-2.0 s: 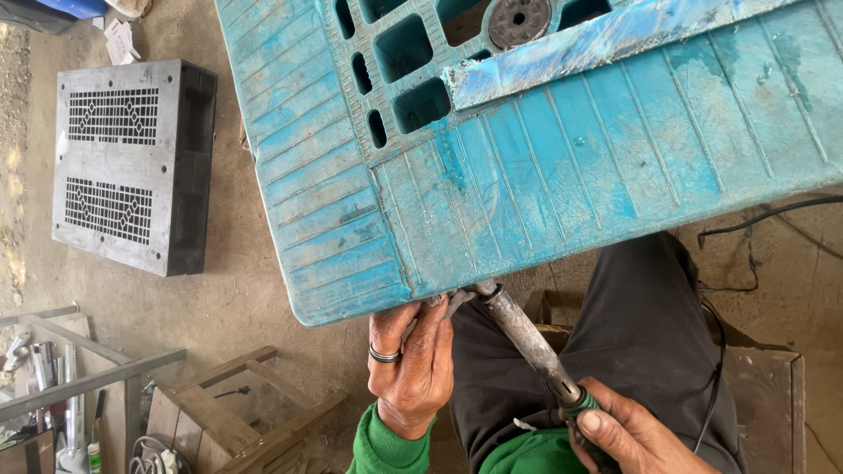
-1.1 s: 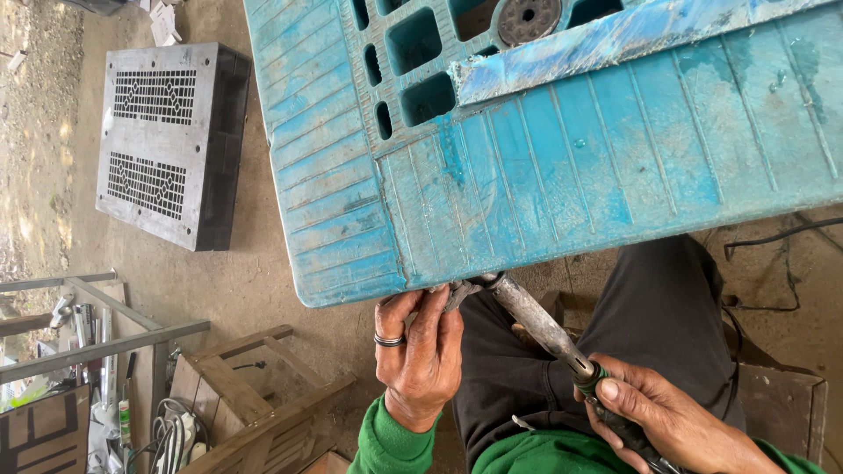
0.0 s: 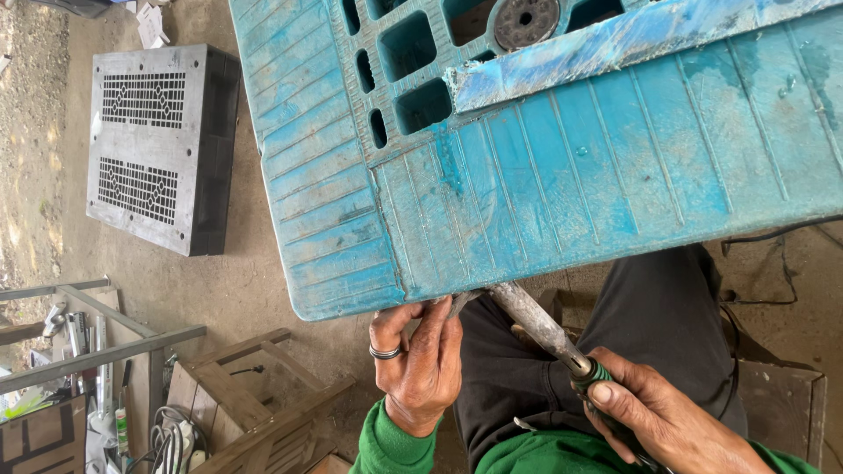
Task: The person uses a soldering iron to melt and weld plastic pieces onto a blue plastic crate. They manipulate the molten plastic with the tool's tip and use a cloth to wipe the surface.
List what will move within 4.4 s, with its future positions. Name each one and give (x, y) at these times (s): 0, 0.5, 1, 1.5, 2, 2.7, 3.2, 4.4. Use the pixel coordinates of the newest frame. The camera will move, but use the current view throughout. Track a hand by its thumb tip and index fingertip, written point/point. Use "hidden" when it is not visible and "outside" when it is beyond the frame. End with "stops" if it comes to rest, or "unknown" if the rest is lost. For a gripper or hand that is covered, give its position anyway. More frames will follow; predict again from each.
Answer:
soldering iron with green handle: (558, 344) (557, 356) (546, 370) (545, 355) (572, 325) (620, 298) (606, 311) (618, 313)
gray-brown cloth rag: (457, 303) (460, 302) (459, 304) (457, 311) (381, 324) (362, 336) (354, 346) (404, 358)
left hand: (452, 310)/(447, 292) (450, 306)/(448, 292) (452, 308)/(451, 293) (448, 324)/(441, 315) (384, 344)/(360, 335) (379, 360)/(343, 341) (373, 373)/(341, 349) (409, 369)/(394, 342)
right hand: (593, 376)/(577, 381) (609, 396)/(617, 392) (590, 404)/(576, 395) (581, 398)/(565, 414) (598, 367)/(608, 334) (652, 339)/(684, 291) (630, 360)/(665, 319) (631, 366)/(672, 332)

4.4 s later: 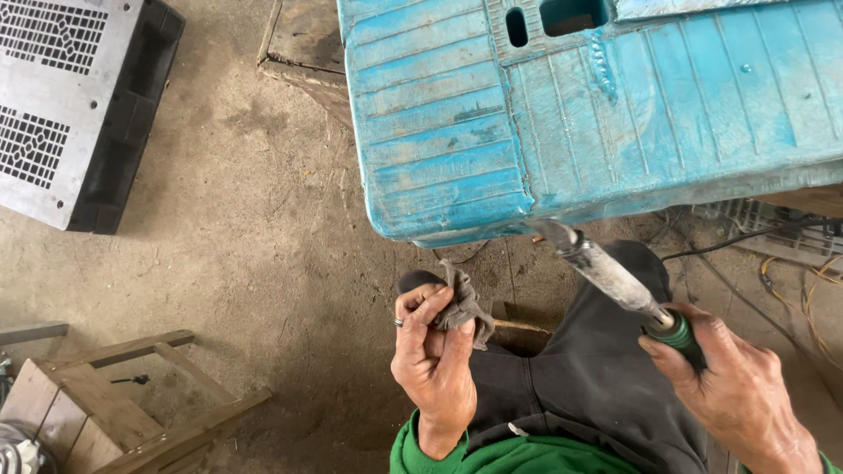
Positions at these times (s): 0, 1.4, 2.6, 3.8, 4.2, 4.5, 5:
soldering iron with green handle: (632, 296) (649, 343) (690, 329) (570, 341) (550, 351) (561, 354) (589, 347)
gray-brown cloth rag: (461, 304) (549, 246) (633, 305) (701, 58) (706, 38) (682, 43) (663, 44)
left hand: (467, 316)/(450, 287) (552, 247)/(581, 239) (632, 285)/(635, 262) (690, 99)/(732, 34) (682, 107)/(740, 44) (662, 117)/(710, 63) (645, 128)/(697, 66)
right hand: (646, 343)/(679, 314) (656, 382)/(661, 355) (705, 380)/(690, 358) (608, 407)/(582, 386) (593, 426)/(574, 395) (608, 426)/(594, 408) (638, 423)/(634, 390)

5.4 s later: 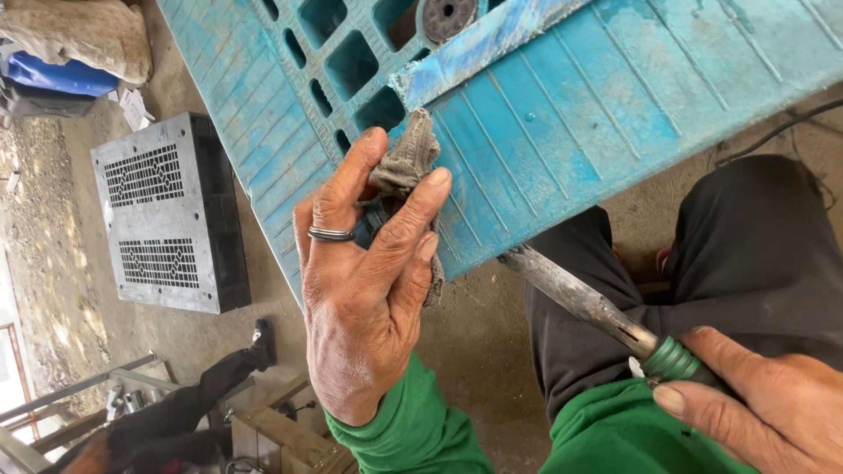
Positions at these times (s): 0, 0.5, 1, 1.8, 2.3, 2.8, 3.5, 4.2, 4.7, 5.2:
soldering iron with green handle: (609, 319) (622, 339) (604, 319) (563, 362) (569, 379) (564, 375) (569, 359) (587, 352) (581, 338) (574, 376)
left hand: (437, 239)/(440, 187) (442, 232)/(450, 180) (436, 239)/(442, 183) (443, 234)/(449, 189) (446, 237)/(445, 186) (448, 234)/(451, 184) (447, 229)/(453, 177) stops
right hand: (668, 398)/(672, 361) (661, 396)/(665, 345) (669, 399)/(661, 377) (620, 425)/(604, 402) (627, 443)/(609, 424) (619, 437)/(596, 410) (621, 412)/(602, 392) (656, 390)/(623, 373) (634, 400)/(628, 367) (631, 439)/(614, 411)

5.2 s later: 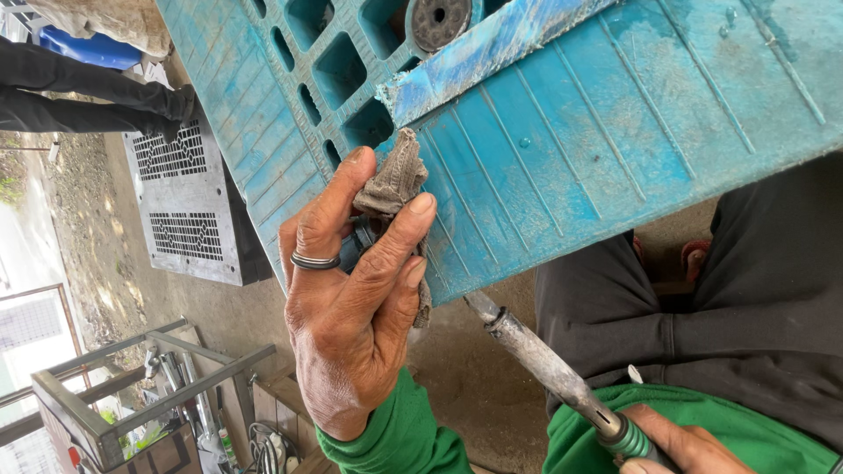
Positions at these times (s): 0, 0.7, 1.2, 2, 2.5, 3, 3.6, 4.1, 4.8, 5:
soldering iron with green handle: (573, 390) (567, 372) (578, 367) (595, 367) (628, 334) (626, 304) (617, 318) (625, 301) stops
gray-brown cloth rag: (395, 192) (388, 197) (388, 197) (394, 192) (395, 224) (395, 255) stops
left hand: (424, 261)/(425, 211) (422, 264)/(418, 215) (418, 266)/(414, 217) (420, 270)/(417, 222) (395, 288)/(348, 238) (572, 368)/(583, 351) (650, 374)/(658, 302) (674, 353)/(692, 309) (678, 352)/(696, 302) (677, 352)/(695, 302)
right hand: (626, 463)/(612, 429) (610, 440)/(599, 411) (616, 431)/(614, 404) (631, 442)/(636, 418) (679, 394)/(688, 328) (692, 374)/(692, 308) (724, 365)/(681, 299) (741, 341)/(691, 276) (731, 337)/(677, 281) (738, 340)/(686, 275)

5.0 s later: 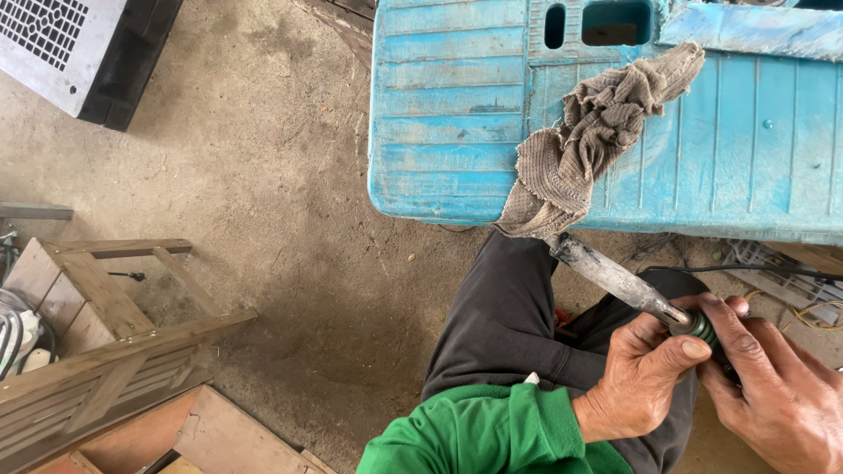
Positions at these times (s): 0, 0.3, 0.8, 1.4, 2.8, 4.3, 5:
soldering iron with green handle: (648, 298) (655, 295) (672, 287) (633, 304) (601, 312) (539, 278) (539, 280)
left hand: (697, 341)/(717, 312) (708, 338)/(719, 314) (732, 337)/(736, 336) (677, 353)/(687, 333) (620, 360)/(637, 341) (553, 317)/(543, 293) (552, 327)/(543, 304)
right hand: (699, 358)/(709, 294) (709, 348)/(715, 285) (744, 339)/(743, 284) (683, 377)/(689, 308) (631, 370)/(647, 321) (526, 319)/(536, 286) (534, 318)/(534, 291)

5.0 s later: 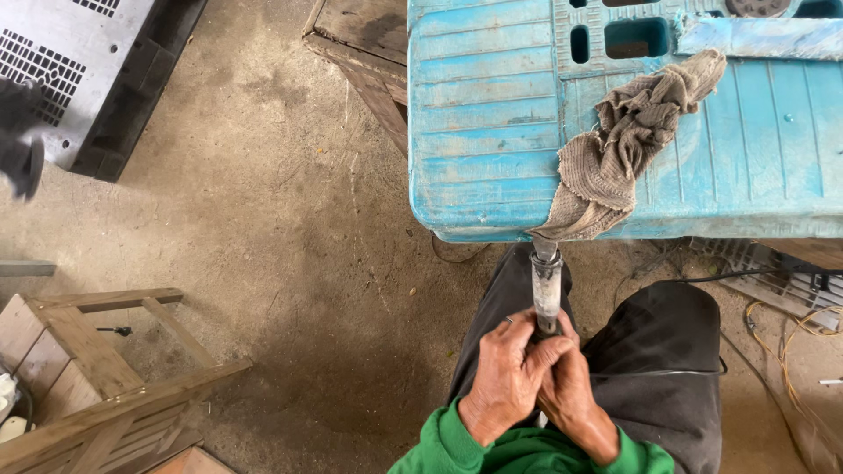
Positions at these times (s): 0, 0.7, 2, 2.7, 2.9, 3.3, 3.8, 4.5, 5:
soldering iron with green handle: (547, 300) (614, 322) (539, 307) (523, 302) (524, 306) (541, 315) (556, 307) (608, 310) (614, 316)
left hand: (569, 341)/(556, 321) (654, 375)/(647, 368) (558, 349)/(546, 337) (534, 338)/(524, 323) (539, 341)/(530, 330) (569, 357)/(559, 348) (584, 349)/(577, 333) (650, 361)/(642, 357) (655, 363)/(649, 357)
right hand: (541, 339)/(538, 313) (630, 389)/(646, 335) (535, 365)/(535, 324) (512, 359)/(519, 318) (520, 361)/(525, 323) (549, 368)/(559, 328) (562, 360)/(569, 327) (635, 375)/(651, 323) (646, 381)/(660, 324)

